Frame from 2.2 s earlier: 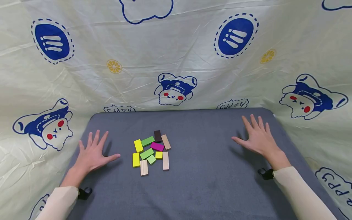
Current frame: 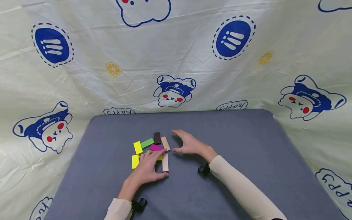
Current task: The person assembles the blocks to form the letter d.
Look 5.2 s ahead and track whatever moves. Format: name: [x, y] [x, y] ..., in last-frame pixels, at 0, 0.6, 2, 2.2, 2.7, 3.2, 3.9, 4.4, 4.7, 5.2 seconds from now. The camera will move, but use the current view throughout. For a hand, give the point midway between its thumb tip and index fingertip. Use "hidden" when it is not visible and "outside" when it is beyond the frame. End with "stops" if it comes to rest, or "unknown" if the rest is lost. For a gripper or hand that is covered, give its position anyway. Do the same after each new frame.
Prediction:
pale wooden block: [165, 163] [165, 162] [177, 158] [181, 161] [191, 165] [197, 166] stops
tan wooden block: [166, 144] [165, 144] [183, 136] [186, 135] [193, 137] [197, 139] [194, 146] stops
left hand: [174, 161] [172, 160] [184, 157] [188, 159] [197, 163] [203, 164] stops
right hand: [178, 140] [172, 141] [188, 134] [191, 134] [199, 135] [203, 137] [200, 144] stops

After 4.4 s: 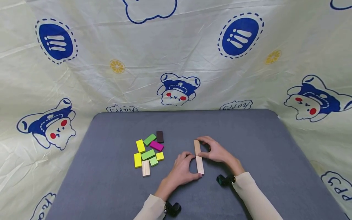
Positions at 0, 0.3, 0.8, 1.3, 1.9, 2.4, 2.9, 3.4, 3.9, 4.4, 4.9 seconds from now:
magenta block: [157, 146] [157, 146] [157, 146] [157, 146] [157, 146] [157, 146] [160, 148] [161, 148] [163, 148] [167, 144] [175, 141]
left hand: [204, 164] [205, 164] [205, 163] [196, 159] [169, 143] [163, 143] [167, 146] [169, 147] [171, 147] [174, 143] [181, 139]
right hand: [203, 145] [203, 145] [204, 145] [202, 151] [202, 153] stops

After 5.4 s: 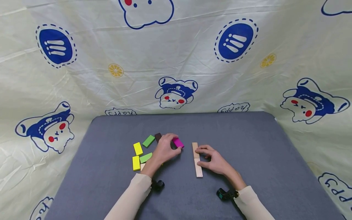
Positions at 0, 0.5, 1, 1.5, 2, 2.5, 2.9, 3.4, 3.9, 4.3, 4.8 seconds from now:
magenta block: [178, 143] [182, 142] [187, 139] [189, 137] [192, 137] stops
left hand: [185, 141] [189, 141] [194, 137] [196, 135] [199, 135] [200, 135] [200, 135] [201, 136] [192, 136] [176, 134] [166, 135]

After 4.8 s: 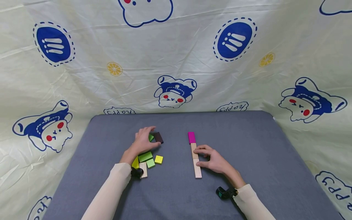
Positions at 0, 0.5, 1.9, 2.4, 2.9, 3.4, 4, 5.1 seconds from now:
dark brown block: [158, 137] [158, 137] [162, 130] [169, 128] [175, 125] [182, 122] [190, 123] [190, 126]
left hand: [165, 134] [165, 136] [170, 129] [177, 127] [181, 124] [189, 122] [196, 123] [195, 125]

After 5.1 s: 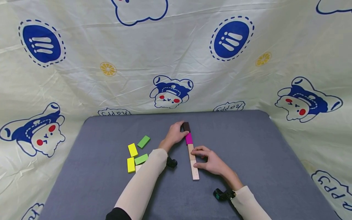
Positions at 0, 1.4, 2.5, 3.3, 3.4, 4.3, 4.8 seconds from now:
long green block: hidden hidden [147, 138] [144, 141] [144, 141] [151, 138] [164, 138]
left hand: [192, 126] [192, 130] [162, 133] [153, 139] [153, 140] [159, 137] [173, 137]

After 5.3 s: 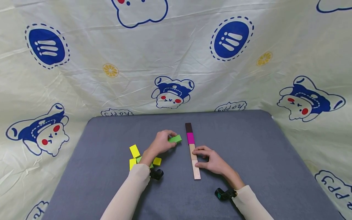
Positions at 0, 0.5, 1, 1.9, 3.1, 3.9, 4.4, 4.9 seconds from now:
long green block: [175, 139] [178, 140] [180, 141] [183, 144] stops
left hand: [183, 139] [186, 139] [187, 140] [190, 143] [191, 142] [169, 148] [153, 153] [150, 155]

